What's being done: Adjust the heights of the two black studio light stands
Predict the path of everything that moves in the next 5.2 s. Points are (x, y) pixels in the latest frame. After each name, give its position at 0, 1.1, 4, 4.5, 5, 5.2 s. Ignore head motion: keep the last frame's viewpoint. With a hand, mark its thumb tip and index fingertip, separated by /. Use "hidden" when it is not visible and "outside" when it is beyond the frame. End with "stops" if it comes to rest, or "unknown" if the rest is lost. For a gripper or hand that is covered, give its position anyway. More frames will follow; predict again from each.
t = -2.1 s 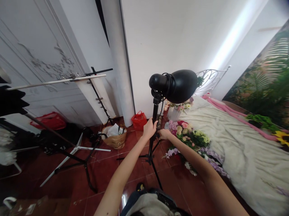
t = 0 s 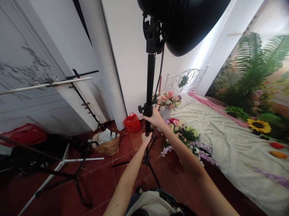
left hand: (152, 133)/(150, 136) (151, 134)/(150, 135) (151, 153)/(151, 153) outside outside unknown
right hand: (143, 116)/(146, 109) (156, 134)/(154, 133) unknown

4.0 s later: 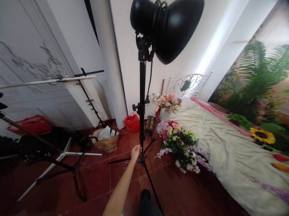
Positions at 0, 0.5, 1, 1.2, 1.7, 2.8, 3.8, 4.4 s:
left hand: (142, 146)/(142, 147) outside outside unknown

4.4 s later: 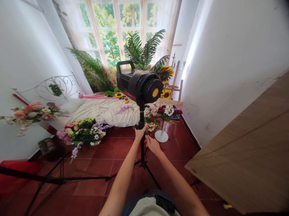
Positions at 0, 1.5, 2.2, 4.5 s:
left hand: (148, 124)/(146, 124) (148, 125)/(147, 125) (146, 125)/(146, 125) outside
right hand: (146, 137)/(145, 141) (147, 137)/(148, 140) (144, 138)/(148, 141) (15, 145)/(20, 147)

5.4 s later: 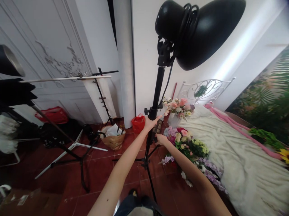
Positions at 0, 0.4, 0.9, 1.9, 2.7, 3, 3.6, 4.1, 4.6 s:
black light stand with dome reflector lamp: (153, 113) (150, 112) (152, 109) (151, 109) (151, 109) (151, 109) (151, 118) (151, 119) (150, 122)
left hand: (161, 118)/(157, 120) (158, 116)/(156, 117) (158, 115)/(156, 117) (157, 114)/(156, 116) (158, 115)/(156, 116) (157, 115)/(156, 116) (155, 128)/(153, 128) (154, 131)/(153, 132) (154, 132)/(153, 132)
right hand: (157, 144)/(156, 137) (155, 144)/(155, 137) (155, 141)/(154, 132) (154, 138)/(154, 138) (154, 142)/(154, 138) (155, 141)/(154, 136) (158, 151)/(155, 141) (157, 140)/(157, 134) (155, 134)/(154, 137)

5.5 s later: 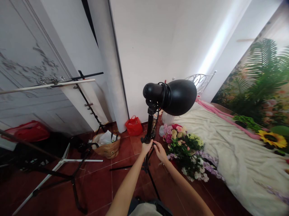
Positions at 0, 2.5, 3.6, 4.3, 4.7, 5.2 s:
black light stand with dome reflector lamp: (149, 133) (166, 158) stops

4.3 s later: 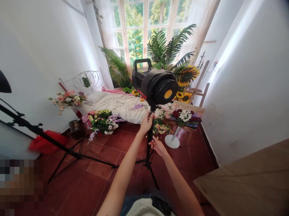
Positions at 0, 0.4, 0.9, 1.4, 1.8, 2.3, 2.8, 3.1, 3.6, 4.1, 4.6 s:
black light stand with boxy LED spotlight: (150, 125) (152, 125) (151, 124) (150, 124) (150, 124) (150, 124) (150, 123) (151, 115) (154, 94) stops
left hand: (153, 114)/(155, 114) (154, 114)/(155, 114) (154, 114)/(155, 114) (153, 114)/(155, 114) (153, 114)/(155, 114) (145, 125)/(146, 123) (154, 133)/(153, 127) (155, 128)/(154, 129) stops
right hand: (153, 137)/(153, 143) (152, 140)/(156, 142) (153, 137)/(152, 142) (152, 138)/(152, 144) (153, 137)/(151, 142) (152, 133)/(156, 129) (146, 126)/(148, 124) (144, 118)/(147, 116) (143, 97)/(149, 91) (157, 132)/(158, 135) (146, 143)/(148, 145)

